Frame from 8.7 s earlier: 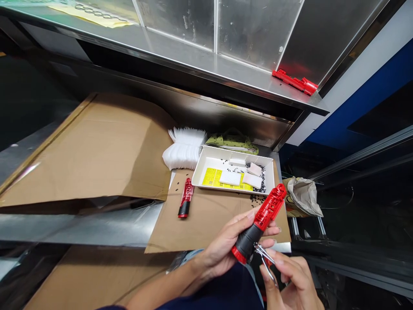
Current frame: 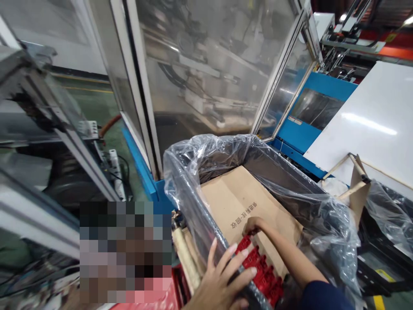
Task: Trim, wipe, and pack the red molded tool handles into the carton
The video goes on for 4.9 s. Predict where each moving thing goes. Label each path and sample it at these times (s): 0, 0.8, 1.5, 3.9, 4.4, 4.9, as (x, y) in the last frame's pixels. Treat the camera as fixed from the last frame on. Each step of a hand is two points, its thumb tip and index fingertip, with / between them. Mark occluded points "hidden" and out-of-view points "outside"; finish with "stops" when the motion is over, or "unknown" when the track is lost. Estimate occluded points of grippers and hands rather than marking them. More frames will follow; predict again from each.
left hand: (244, 298)/(255, 271) (173, 217)/(212, 214) unknown

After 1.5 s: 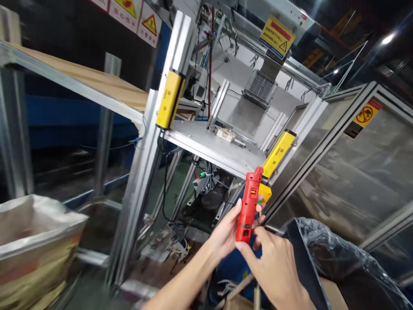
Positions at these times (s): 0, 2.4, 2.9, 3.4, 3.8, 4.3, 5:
left hand: (244, 199)/(258, 199) outside unknown
right hand: (237, 244)/(248, 245) (66, 266)/(51, 284) unknown

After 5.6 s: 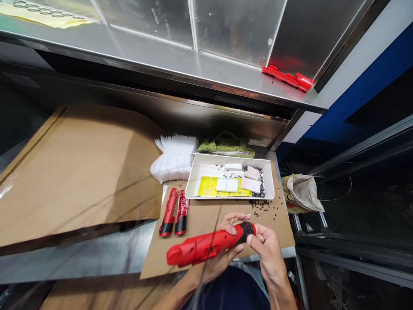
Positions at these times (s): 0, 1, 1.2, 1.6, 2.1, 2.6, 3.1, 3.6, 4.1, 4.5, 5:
metal nail clipper: hidden hidden hidden hidden hidden hidden hidden (238, 226) (256, 227) (274, 229) (263, 275)
red and black tool handle: (212, 244) (214, 215) (215, 231) (221, 226) (222, 227) (217, 215) (223, 221) (210, 209) (219, 203) (238, 215) (250, 226)
left hand: (242, 246)/(237, 238) (228, 231)/(230, 211) (241, 242)/(240, 229) (244, 239)/(248, 224) (248, 235)/(252, 218) (231, 227)/(230, 210) (246, 235)/(246, 216) (237, 213)/(235, 197) (217, 205)/(227, 196) (233, 213)/(243, 202) (247, 222)/(255, 212)
right hand: (245, 234)/(248, 242) (256, 235)/(250, 230) (252, 235)/(244, 226) (251, 235)/(247, 223) (265, 221)/(251, 224) (259, 233)/(247, 226) (249, 230)/(242, 221) (265, 219)/(253, 213) (232, 219)/(233, 217) (274, 238)/(280, 223) (267, 283)/(275, 279)

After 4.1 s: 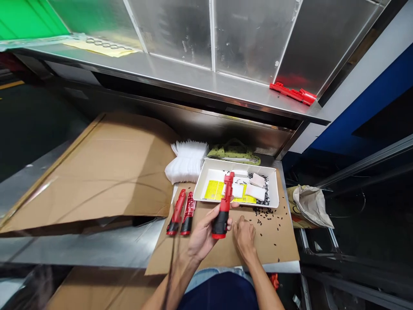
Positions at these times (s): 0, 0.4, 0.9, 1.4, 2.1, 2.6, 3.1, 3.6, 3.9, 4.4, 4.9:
metal nail clipper: (258, 229) (274, 231) (261, 268) (258, 269) (268, 282) (262, 277) (278, 285) (264, 280) (266, 280) stops
red and black tool handle: (224, 206) (240, 219) (251, 229) (253, 232) (256, 239) (257, 238) (260, 242) (262, 242) stops
left hand: (222, 205)/(232, 198) (236, 213)/(247, 205) (249, 221)/(257, 213) (252, 224)/(261, 215) (256, 228)/(265, 220) (257, 227)/(267, 221) (257, 228)/(269, 224) (261, 232)/(269, 223) (264, 236)/(270, 225) stops
right hand: (235, 224)/(237, 222) (275, 243)/(282, 229) (266, 283)/(273, 280) (261, 285)/(267, 283) (275, 295)/(278, 297) (266, 289)/(274, 288) (276, 300)/(284, 296) (266, 293)/(273, 292) (270, 292)/(275, 293) (268, 293)/(277, 288) (274, 296)/(281, 290)

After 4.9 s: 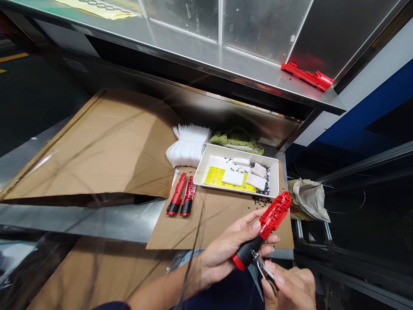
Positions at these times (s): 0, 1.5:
red and black tool handle: (262, 231) (255, 224)
left hand: (265, 223)/(270, 212) (254, 208)/(265, 215)

